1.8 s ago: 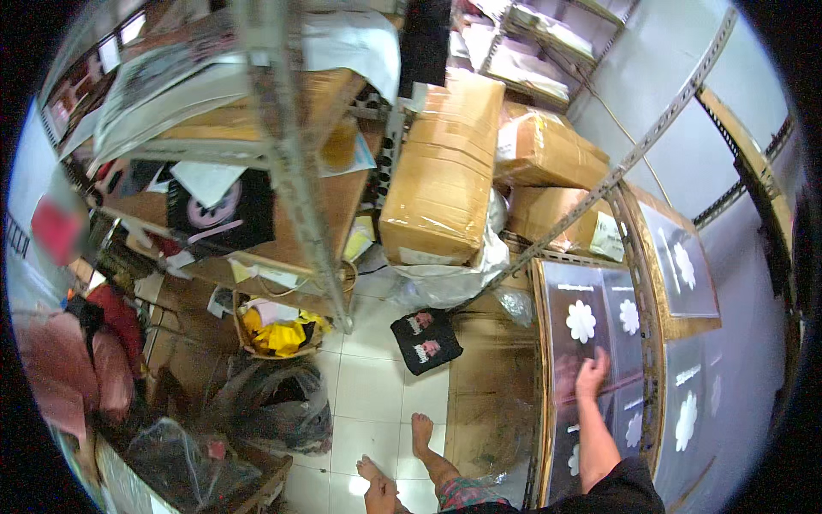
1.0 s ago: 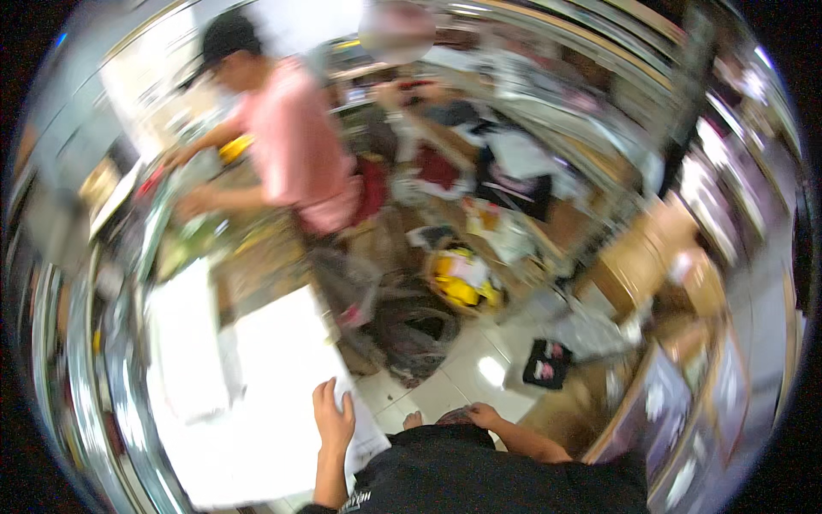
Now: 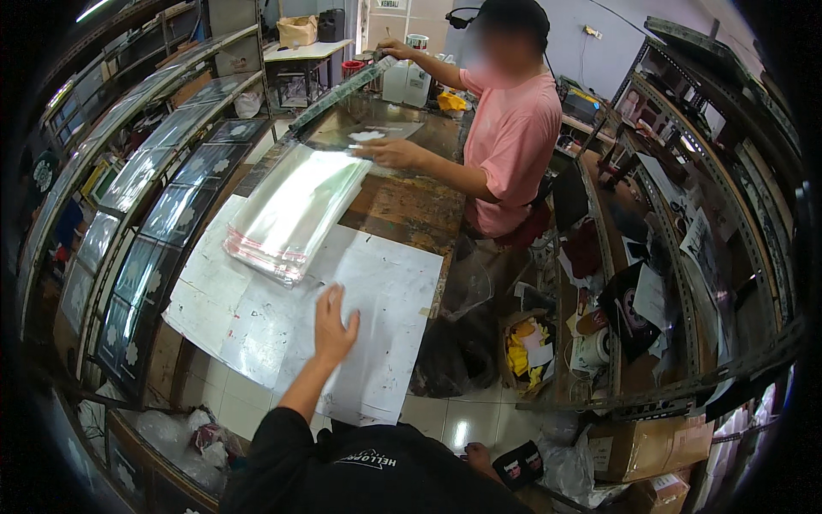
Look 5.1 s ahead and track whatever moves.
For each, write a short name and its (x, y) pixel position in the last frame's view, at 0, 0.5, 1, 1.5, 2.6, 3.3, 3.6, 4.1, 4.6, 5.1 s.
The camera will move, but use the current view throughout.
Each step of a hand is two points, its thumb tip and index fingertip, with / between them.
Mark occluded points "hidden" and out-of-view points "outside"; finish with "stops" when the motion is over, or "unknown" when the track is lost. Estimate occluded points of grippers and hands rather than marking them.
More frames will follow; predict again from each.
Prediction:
clear plastic bag with white flower print: (367, 136) (349, 205) (489, 326) (536, 435) outside stops
left hand: (354, 314)/(340, 287) (324, 255)/(325, 250) (452, 379)/(468, 365) (480, 474)/(506, 462) (467, 447)/(471, 437) (457, 442)/(459, 433) (456, 442)/(456, 432) (447, 445)/(450, 436) (457, 454)/(464, 444) (343, 368)/(348, 349)
right hand: (464, 447)/(465, 444) (457, 445)/(458, 442) (453, 391)/(466, 367) (519, 459)/(523, 456) outside outside outside outside (521, 506)/(526, 502) (396, 455)/(398, 453)

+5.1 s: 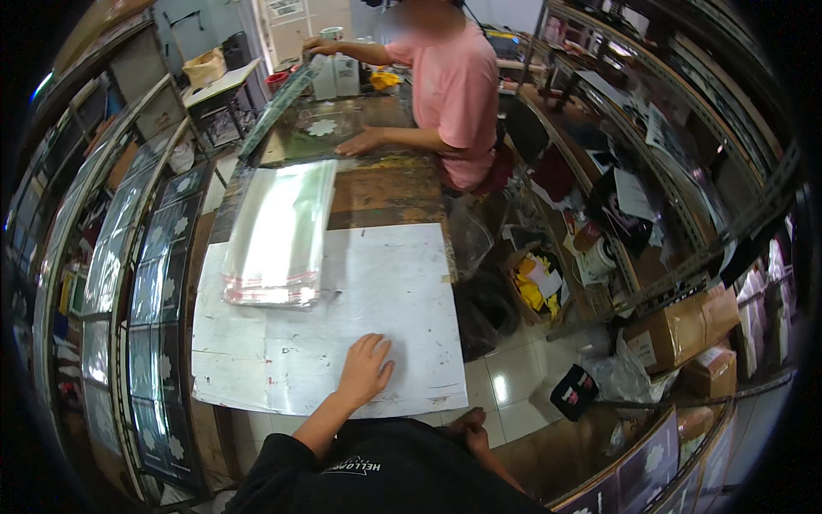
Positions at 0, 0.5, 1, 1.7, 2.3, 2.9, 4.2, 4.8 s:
clear plastic bag with white flower print: (321, 127) (321, 127) (295, 197) (479, 326) (546, 431) (583, 508) outside outside
left hand: (391, 364)/(388, 344) (372, 361)/(368, 341) (302, 255)/(294, 221) (451, 377)/(466, 356) (473, 443)/(498, 424) (459, 389)/(458, 371) unknown
right hand: (464, 426)/(465, 424) (479, 429)/(479, 426) (471, 439)/(470, 436) (451, 427)/(469, 395) (537, 464)/(541, 456) outside outside outside

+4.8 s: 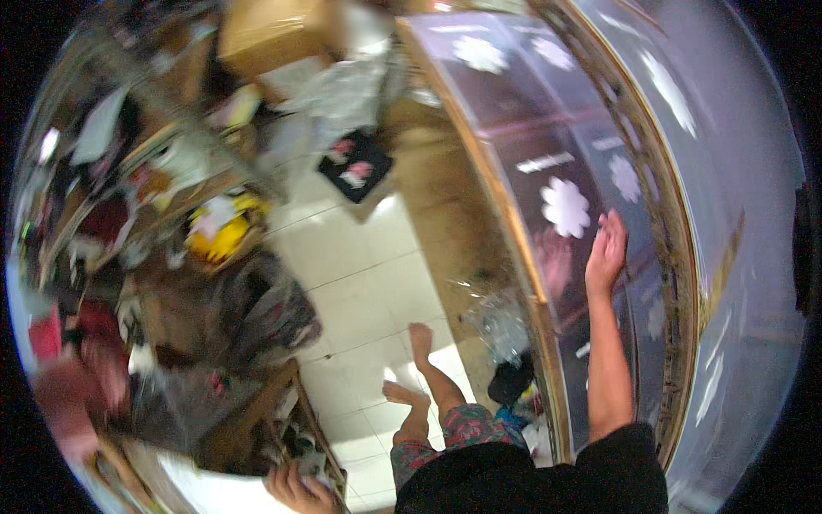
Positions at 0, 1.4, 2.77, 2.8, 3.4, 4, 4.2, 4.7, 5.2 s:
clear plastic bag with white flower print: hidden hidden (295, 449) (305, 449) (363, 412) (594, 208) (587, 211) (569, 210) (563, 206)
left hand: (310, 475)/(290, 461) outside (364, 483)/(336, 464) (370, 478)/(342, 458) (432, 437)/(396, 403) (400, 446)/(374, 422) (405, 440)/(381, 418) (404, 442)/(382, 421) (404, 448)/(381, 428)
right hand: (601, 233)/(609, 214) (405, 373)/(401, 361) (362, 499)/(343, 463) (367, 495)/(350, 459) (410, 366)/(402, 343) (591, 257)/(586, 246) (591, 269)/(588, 261) (586, 268)/(584, 262) (585, 264)/(584, 261)

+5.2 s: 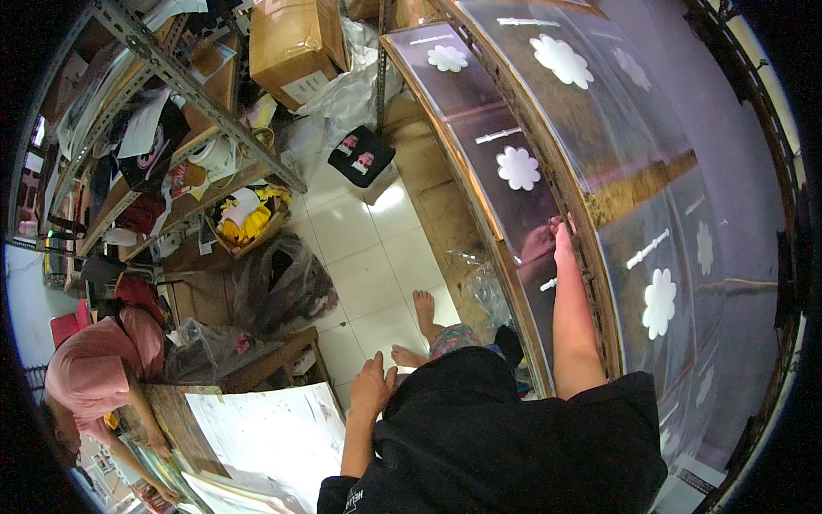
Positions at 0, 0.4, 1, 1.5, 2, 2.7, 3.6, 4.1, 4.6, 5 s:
clear plastic bag with white flower print: hidden hidden hidden hidden (218, 499) (278, 396) (596, 256) (640, 256) (640, 254) (637, 250)
left hand: (395, 369)/(378, 353) (394, 381)/(378, 364) (391, 404)/(375, 386) (382, 429)/(366, 412) (262, 504)/outside (355, 433)/(329, 422) (366, 453)/(330, 444) stops
right hand: (559, 223)/(560, 221) (568, 221)/(576, 220) (541, 238)/(552, 227) (546, 216)/(553, 204) (400, 250)/(395, 234) (350, 437)/(330, 411) (634, 316)/(638, 301) (659, 317)/(667, 307) (661, 308)/(670, 296) (663, 304)/(673, 298)

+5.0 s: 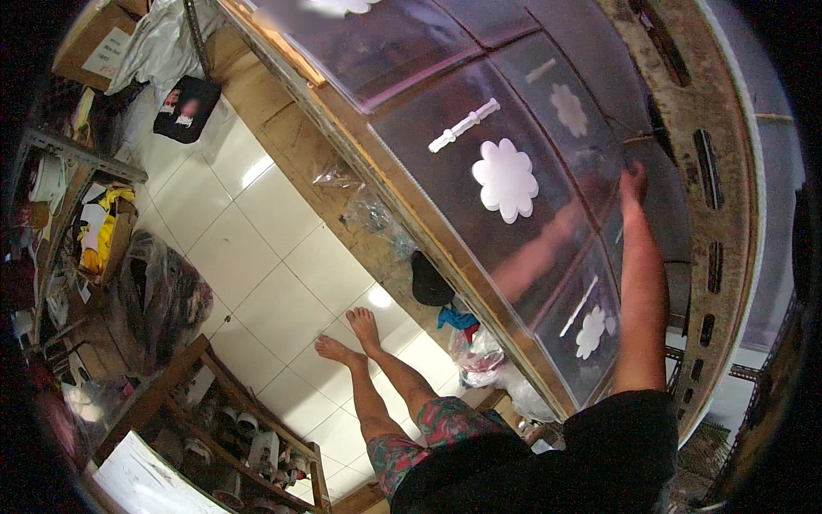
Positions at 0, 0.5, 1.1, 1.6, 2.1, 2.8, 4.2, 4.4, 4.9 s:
clear plastic bag with white flower print: hidden hidden hidden hidden hidden hidden (324, 429) (364, 246) (473, 166)
left hand: outside (272, 506)/(229, 506) outside outside outside unknown
right hand: (624, 168)/(633, 160) (538, 194)/(537, 170) (374, 429)/(361, 419) (431, 368)/(432, 357) (435, 384)/(432, 371) (419, 368)/(414, 355) (485, 325)/(452, 252) (530, 224)/(522, 162) (558, 227)/(551, 216)

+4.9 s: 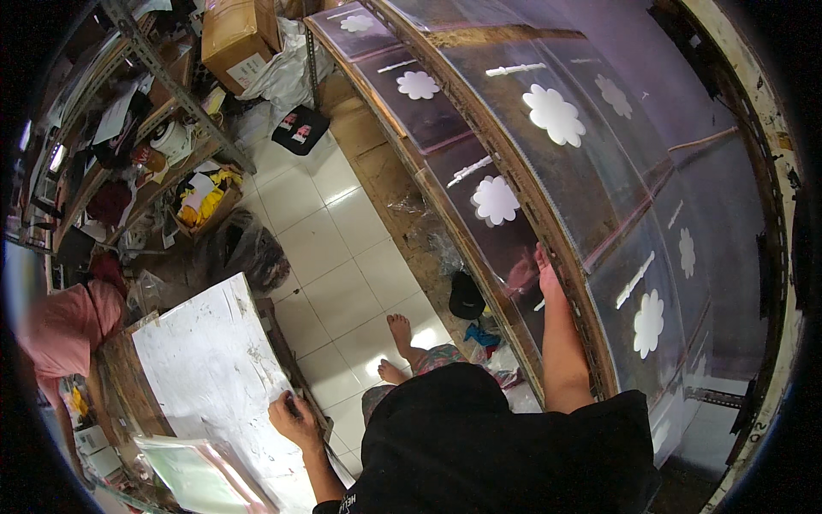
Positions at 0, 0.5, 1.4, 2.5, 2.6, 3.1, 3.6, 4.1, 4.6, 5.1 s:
left hand: (295, 398)/(286, 393) (294, 397)/(286, 393) (295, 398)/(287, 393) (355, 468)/(369, 450) (351, 480)/(364, 462) (298, 472)/(298, 454) (294, 477)/(295, 466) (259, 499)/(248, 492) (198, 494)/(173, 501) (257, 477)/(239, 468)
right hand: (553, 249)/(550, 242) (549, 244)/(546, 239) (552, 250)/(555, 247) (368, 446)/(353, 441) (360, 453)/(356, 454) (390, 414)/(380, 411) (373, 407)/(368, 406) (379, 397)/(375, 396) (390, 393)/(387, 391) (367, 445)/(354, 430)

